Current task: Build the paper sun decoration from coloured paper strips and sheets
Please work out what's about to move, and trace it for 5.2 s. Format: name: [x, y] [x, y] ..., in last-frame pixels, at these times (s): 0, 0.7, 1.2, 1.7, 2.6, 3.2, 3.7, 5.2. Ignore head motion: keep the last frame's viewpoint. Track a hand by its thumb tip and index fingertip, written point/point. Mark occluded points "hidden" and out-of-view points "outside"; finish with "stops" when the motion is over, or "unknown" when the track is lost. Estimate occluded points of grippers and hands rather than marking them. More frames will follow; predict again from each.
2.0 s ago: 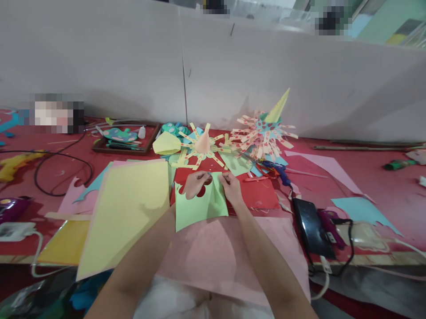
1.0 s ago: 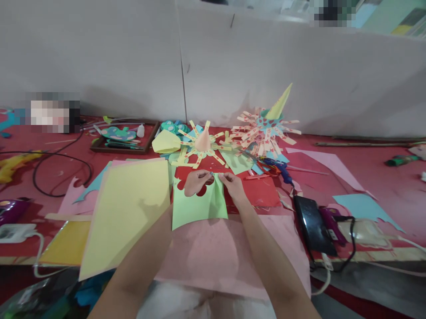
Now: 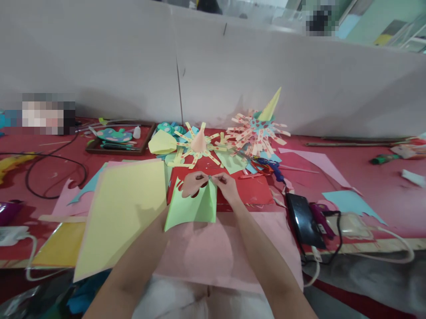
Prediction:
left hand: [210, 176]/[207, 182] [211, 177]/[208, 180] [211, 177]/[207, 180] [211, 177]/[207, 181] [208, 172]/[207, 174] [210, 174]/[208, 175] [210, 174]/[208, 176] [203, 170]/[202, 173]
right hand: [213, 176]/[213, 178] [319, 233]/[313, 251] [320, 230]/[321, 249] [294, 196]/[284, 190] [212, 172]/[213, 176] [213, 172]/[215, 176] [214, 171]/[217, 179] [206, 180]/[211, 185]

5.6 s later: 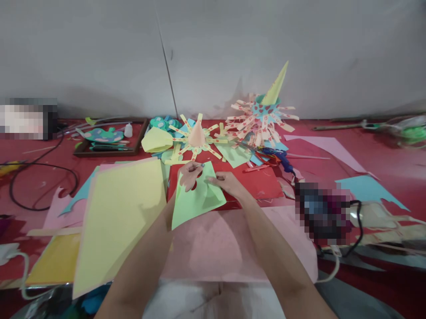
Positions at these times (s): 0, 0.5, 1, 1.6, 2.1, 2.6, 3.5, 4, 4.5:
light green paper sheet with scalloped cutout: [198, 198] [192, 196] [194, 197] [189, 191] [218, 188] [220, 193] [220, 161] [241, 173] [238, 167]
left hand: [203, 165]/[201, 168] [200, 163]/[197, 167] [198, 164]/[195, 167] [186, 160]/[185, 161] [196, 163]/[195, 164] [194, 165]/[194, 170] [187, 157]/[186, 165] [209, 167]/[207, 172] [215, 174]/[207, 181]
right hand: [208, 179]/[213, 185] [206, 187]/[209, 188] [207, 190]/[215, 191] [211, 182]/[216, 186] [227, 164]/[226, 168] [227, 165]/[225, 171] [204, 180]/[201, 178] unknown

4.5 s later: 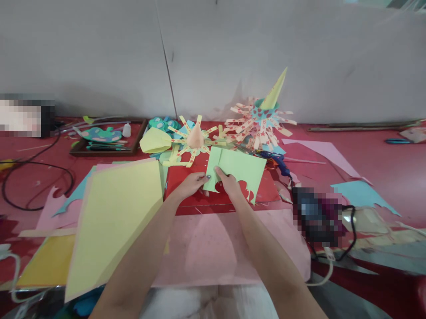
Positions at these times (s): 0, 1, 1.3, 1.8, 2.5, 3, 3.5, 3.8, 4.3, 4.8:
light green paper sheet with scalloped cutout: [236, 170] [230, 165] [231, 168] [227, 170] [217, 165] [215, 168] [212, 170] [212, 170] [213, 170] [220, 164]
left hand: [213, 176]/[205, 183] [210, 173]/[203, 181] [210, 171]/[207, 178] [210, 171]/[201, 180] [198, 164]/[189, 174] [199, 164]/[189, 175] [189, 163]/[188, 170] [192, 162]/[194, 166] [197, 163]/[198, 165] [205, 168]/[194, 180]
right hand: [216, 168]/[218, 180] [210, 170]/[213, 178] [212, 170]/[213, 179] [211, 170]/[213, 178] [203, 177]/[217, 182] [203, 180]/[219, 183] [201, 183]/[217, 185] [200, 184]/[217, 186] [199, 185]/[215, 188] [204, 176]/[220, 181]

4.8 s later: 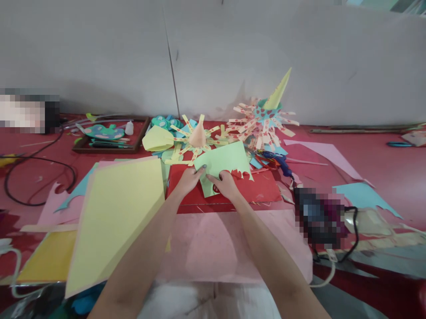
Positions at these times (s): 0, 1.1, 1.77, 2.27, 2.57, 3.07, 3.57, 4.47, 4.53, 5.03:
light green paper sheet with scalloped cutout: [222, 163] [216, 162] [219, 164] [216, 165] [214, 166] [205, 144] [196, 146] [189, 155] [188, 154] [204, 155]
left hand: [206, 167]/[195, 178] [211, 170]/[201, 179] [203, 163]/[191, 173] [197, 161]/[190, 171] [195, 160]/[195, 168] [196, 159]/[197, 167] [207, 169]/[205, 167] [211, 172]/[208, 165] [210, 172]/[208, 166] [200, 164]/[204, 176]
right hand: [206, 174]/[221, 180] [208, 174]/[208, 174] [206, 178]/[211, 182] [204, 181]/[210, 183] [205, 180]/[210, 183] [210, 170]/[211, 174] [213, 169]/[215, 170] [213, 168]/[220, 178] [214, 168]/[221, 178] [218, 166]/[223, 176]

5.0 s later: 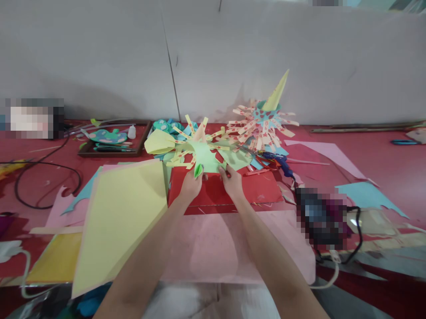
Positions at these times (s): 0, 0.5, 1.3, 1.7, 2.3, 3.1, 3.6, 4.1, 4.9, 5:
light green paper sheet with scalloped cutout: [205, 157] [208, 144] [224, 148] [203, 152] [205, 145] [206, 156] stops
blue hot glue gun: [281, 160] [281, 160] [281, 160] [281, 160] [281, 160] [279, 162] [294, 160] [297, 163] stops
scissors with red and yellow handles: [266, 160] [266, 160] [266, 160] [266, 160] [266, 160] [266, 160] [266, 160] [260, 156] [237, 157] [231, 157]
left hand: [202, 166]/[205, 177] [196, 163]/[200, 166] [203, 163]/[206, 163] [207, 166]/[205, 167] [189, 158]/[200, 169] [210, 174]/[214, 179] [209, 174]/[214, 179] [210, 174]/[215, 180] [207, 173]/[209, 172] [207, 173]/[208, 170]
right hand: [219, 168]/[224, 178] [222, 166]/[227, 177] [236, 160]/[237, 169] [223, 165]/[226, 175] [221, 166]/[225, 175] [283, 171]/[288, 173] [299, 168]/[313, 170] [271, 165]/[270, 160] unknown

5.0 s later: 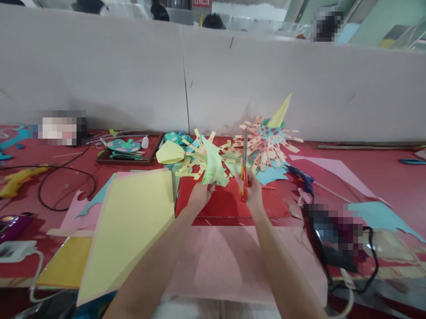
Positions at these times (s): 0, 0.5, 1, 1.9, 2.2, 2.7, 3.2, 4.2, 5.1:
light green paper sheet with scalloped cutout: [214, 165] [221, 158] [234, 163] [229, 165] [224, 165] [226, 169] [225, 171] [218, 136] [216, 123]
scissors with red and yellow handles: [244, 170] [246, 171] [256, 166] [238, 176] [232, 179] [247, 174] [247, 176] [252, 166] [233, 174]
left hand: [214, 184]/[215, 181] [211, 176]/[211, 179] [224, 171]/[219, 175] [219, 178]/[212, 167] [215, 182]/[210, 167] [216, 179]/[215, 177] [215, 176]/[216, 174] [219, 140]/[217, 142] [214, 136]/[213, 141]

